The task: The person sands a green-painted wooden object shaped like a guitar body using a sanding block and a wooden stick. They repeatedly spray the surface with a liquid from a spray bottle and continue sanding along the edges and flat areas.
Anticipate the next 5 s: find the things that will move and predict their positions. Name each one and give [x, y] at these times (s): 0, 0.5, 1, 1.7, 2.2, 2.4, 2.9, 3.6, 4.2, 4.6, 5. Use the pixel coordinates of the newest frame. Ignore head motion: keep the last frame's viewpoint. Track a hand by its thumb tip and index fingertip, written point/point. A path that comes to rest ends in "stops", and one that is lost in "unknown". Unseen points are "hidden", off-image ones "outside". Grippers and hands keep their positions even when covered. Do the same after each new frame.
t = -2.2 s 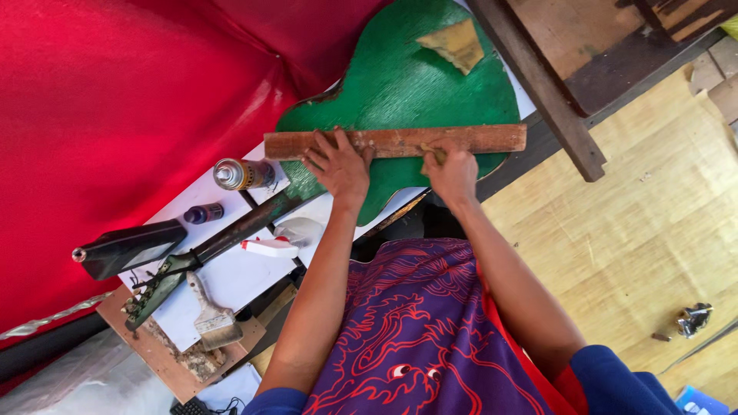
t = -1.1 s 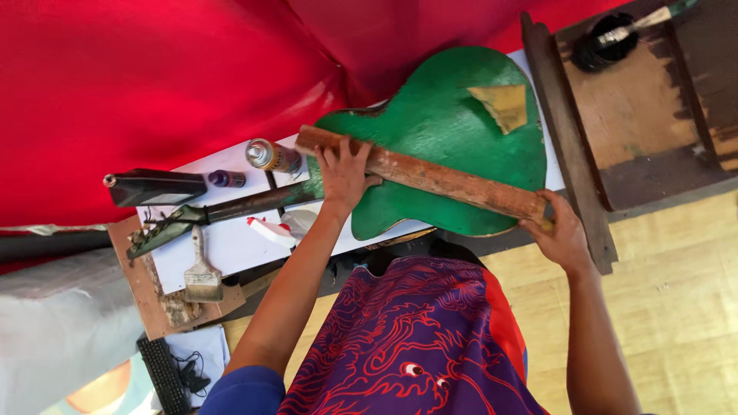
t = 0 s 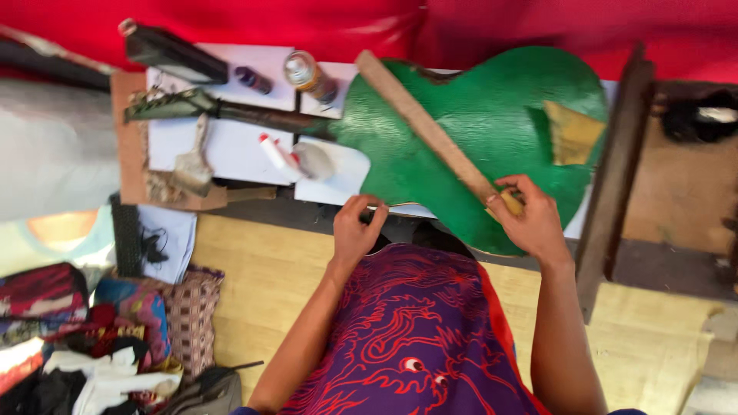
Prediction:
brown wooden stick: [444, 148] [433, 143] [433, 143] [426, 129] [444, 145] [447, 145] [448, 142] stops
white spray bottle with red nozzle: [300, 160] [300, 160] [320, 150] [318, 162] [327, 147] [328, 144] [336, 163] [346, 161] [350, 171] [354, 172] [362, 178]
small yellow sanding pad: [506, 204] [440, 200] [429, 228] [457, 165] stops
left hand: [383, 208]/[378, 205] [303, 176]/[245, 153] [315, 154]/[281, 124] [299, 137]/[296, 115] [339, 92]/[341, 89] [345, 86]/[344, 91] [362, 104]/[360, 109] [369, 109]/[368, 113] [377, 121]/[372, 125] [385, 126]/[381, 125] [396, 136]/[392, 136]
right hand: [488, 199]/[501, 185] [419, 198]/[432, 199] [410, 218]/[423, 225] [448, 154]/[464, 137] [450, 156]/[461, 143] stops

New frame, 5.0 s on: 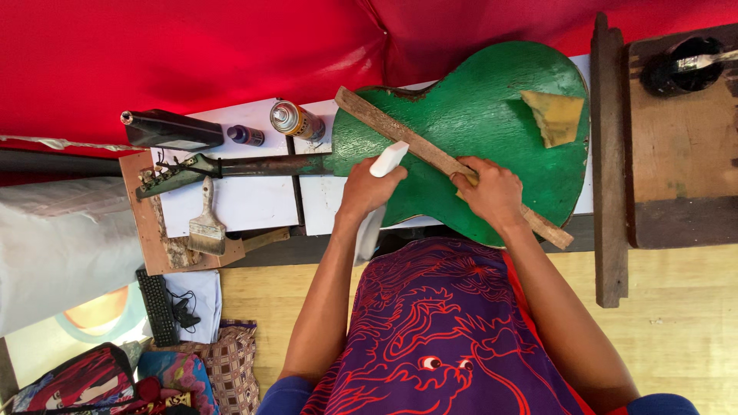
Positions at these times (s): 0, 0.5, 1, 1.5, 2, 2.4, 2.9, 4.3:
white spray bottle with red nozzle: [374, 207] [385, 214] [397, 218] [407, 225] [416, 231] [424, 237] [431, 236] [470, 238]
small yellow sanding pad: [466, 184] [467, 183] [468, 183] [468, 182] [525, 198] [553, 196] [571, 207] [592, 236]
left hand: [403, 172]/[398, 171] [418, 182]/[414, 174] [430, 187]/[422, 179] [440, 195]/[433, 188] [450, 205]/[444, 200] [462, 219]/[455, 208] [474, 225]/[468, 212] [518, 252]/[513, 237]
right hand: [453, 176]/[460, 160] [454, 176]/[460, 160] [455, 178]/[461, 162] [453, 181]/[460, 158] [501, 211]/[513, 168] [527, 195]/[542, 171] [547, 199]/[563, 182] [572, 223]/[585, 220]

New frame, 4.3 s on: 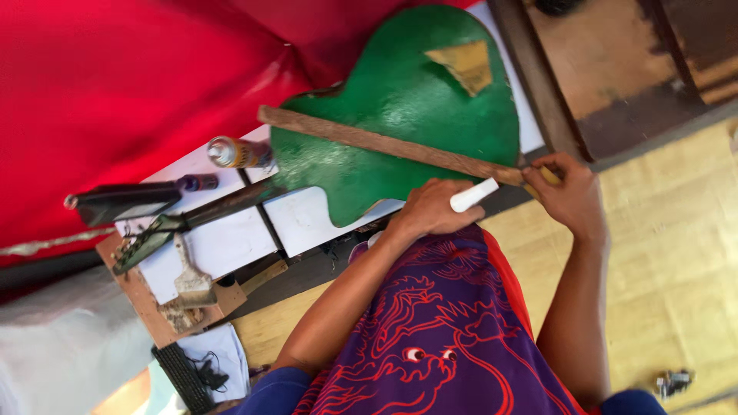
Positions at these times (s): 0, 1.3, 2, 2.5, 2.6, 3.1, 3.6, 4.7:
brown wooden stick: [394, 146] [418, 132] [388, 140] [378, 151] [383, 149] [391, 154] [394, 150] [400, 149]
white spray bottle with red nozzle: [427, 216] [280, 222] [260, 229] stops
small yellow sanding pad: [548, 176] [426, 171] [438, 150] [351, 148] [314, 135] [280, 132] [453, 175] [388, 144]
left hand: [480, 214]/[474, 202] [313, 214]/[273, 200] [307, 155]/[293, 146] [278, 128]/[276, 115] [265, 130]/[274, 116] [259, 135]/[256, 122] [300, 126]/[281, 111] [365, 136]/[347, 105]
right hand: [526, 170]/[538, 164] [426, 170]/[425, 143] [446, 157]/[431, 143] [359, 141]/[350, 138] [326, 129]/[316, 129] [295, 134]/[287, 133] [471, 172]/[447, 172] [389, 143]/[393, 141]

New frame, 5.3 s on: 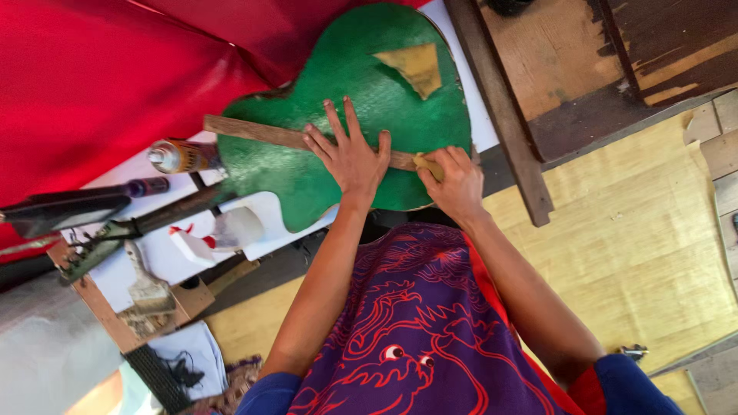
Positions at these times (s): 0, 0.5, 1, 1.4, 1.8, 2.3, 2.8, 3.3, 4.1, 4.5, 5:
brown wooden stick: [334, 145] [340, 150] [335, 152] [338, 144] [340, 149] [341, 146] [348, 152] [338, 154] [331, 149] [341, 148] [335, 150]
small yellow sanding pad: [429, 167] [471, 186] [482, 185] [478, 185] [498, 154] hidden hidden hidden hidden hidden hidden
large yellow sponge piece: [414, 68] [414, 68] [414, 68] [414, 68] [414, 68] [409, 72] [464, 188] [443, 184] [354, 168] [290, 164] [317, 158]
left hand: [378, 138]/[341, 104] [379, 143]/[350, 109] [381, 138]/[352, 109] [382, 134]/[354, 106] [382, 135]/[357, 109] [386, 130]/[359, 109] [328, 170]/[312, 135] [307, 151]/[303, 135] [302, 172]/[291, 132] [302, 163]/[293, 127] [305, 169]/[292, 130]
right hand: [425, 169]/[432, 165] [469, 189]/[478, 181] [478, 182]/[486, 178] [480, 180]/[490, 173] [491, 150]/[499, 139] [412, 100]/[412, 53] [474, 200]/[453, 140] [453, 187]/[457, 154] [366, 172]/[379, 137] [300, 156]/[308, 140] [330, 151]/[338, 132]

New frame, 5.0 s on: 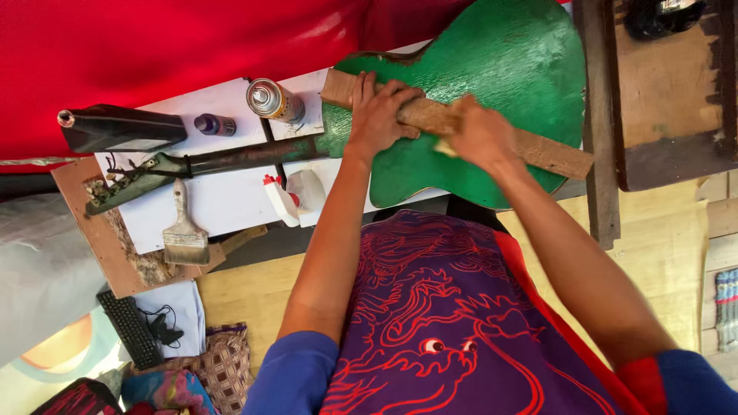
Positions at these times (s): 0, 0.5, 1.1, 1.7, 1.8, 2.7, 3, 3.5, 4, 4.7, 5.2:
brown wooden stick: [457, 124] [449, 128] [444, 130] [446, 130] [438, 131] [443, 133] [444, 133] [446, 128] [444, 127] [455, 125] [461, 122]
large yellow sponge piece: [453, 127] [454, 138] [432, 141] [406, 137] [421, 138] [415, 135] [398, 141] [405, 130] [471, 158] [507, 138] [516, 139]
left hand: [414, 136]/[419, 92] [409, 140]/[415, 98] [405, 141]/[412, 99] [399, 134]/[408, 94] [403, 142]/[409, 99] [404, 141]/[411, 100] [400, 127]/[414, 95] [399, 131]/[408, 93] [399, 136]/[409, 99] [403, 138]/[410, 97] [484, 110]/[470, 79]
right hand: [450, 124]/[464, 107] [444, 132]/[463, 117] [431, 127]/[444, 113] [401, 126]/[405, 109] [419, 135]/[427, 118] [415, 130]/[427, 118] [400, 127]/[407, 114] [406, 121]/[419, 104] [465, 154]/[476, 140] [499, 138]/[498, 128] [501, 138]/[501, 125]

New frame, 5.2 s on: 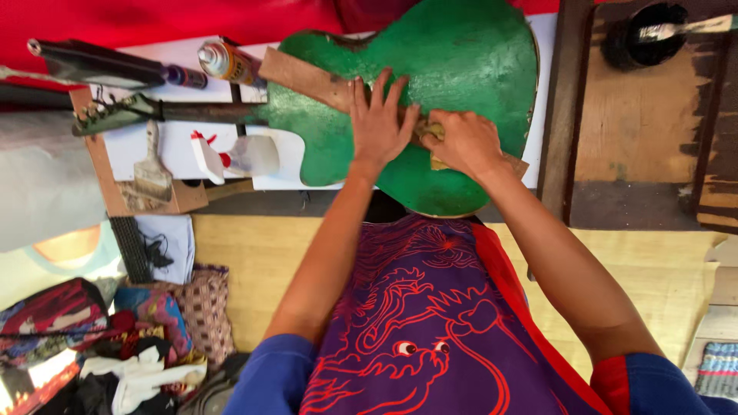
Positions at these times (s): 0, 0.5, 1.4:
large yellow sponge piece: [435, 141] [457, 148] [482, 154]
right hand: [423, 138]/[429, 124] [438, 148]/[441, 138] [463, 154]/[468, 130]

